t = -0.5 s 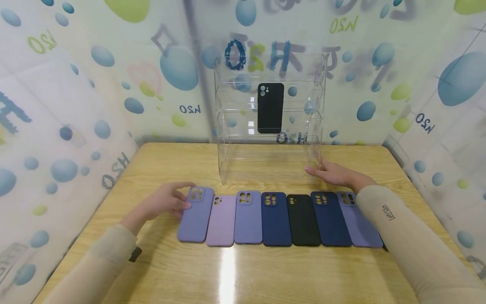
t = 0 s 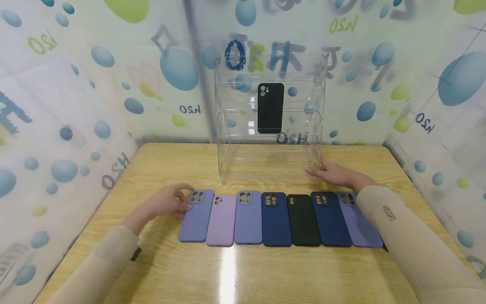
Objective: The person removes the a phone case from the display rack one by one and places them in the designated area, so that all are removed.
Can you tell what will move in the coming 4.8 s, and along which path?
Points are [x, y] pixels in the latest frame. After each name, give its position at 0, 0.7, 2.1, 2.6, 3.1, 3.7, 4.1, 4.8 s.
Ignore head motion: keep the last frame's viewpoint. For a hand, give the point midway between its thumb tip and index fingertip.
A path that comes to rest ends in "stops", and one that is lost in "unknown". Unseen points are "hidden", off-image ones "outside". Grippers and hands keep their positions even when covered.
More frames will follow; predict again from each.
left hand: [189, 200] [189, 199] [187, 202] [187, 202] [187, 194] [201, 165] [223, 125] [254, 101]

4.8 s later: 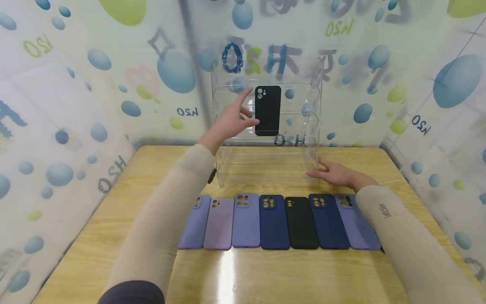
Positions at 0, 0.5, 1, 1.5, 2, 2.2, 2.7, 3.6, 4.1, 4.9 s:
black phone case: [267, 111] [267, 111] [268, 111] [268, 111] [254, 97] [243, 100] [202, 133] [162, 212] [163, 222] [167, 223]
left hand: [252, 103] [255, 102] [257, 98] [254, 101] [238, 87] [225, 91] [184, 123] [149, 199] [150, 207] [150, 207]

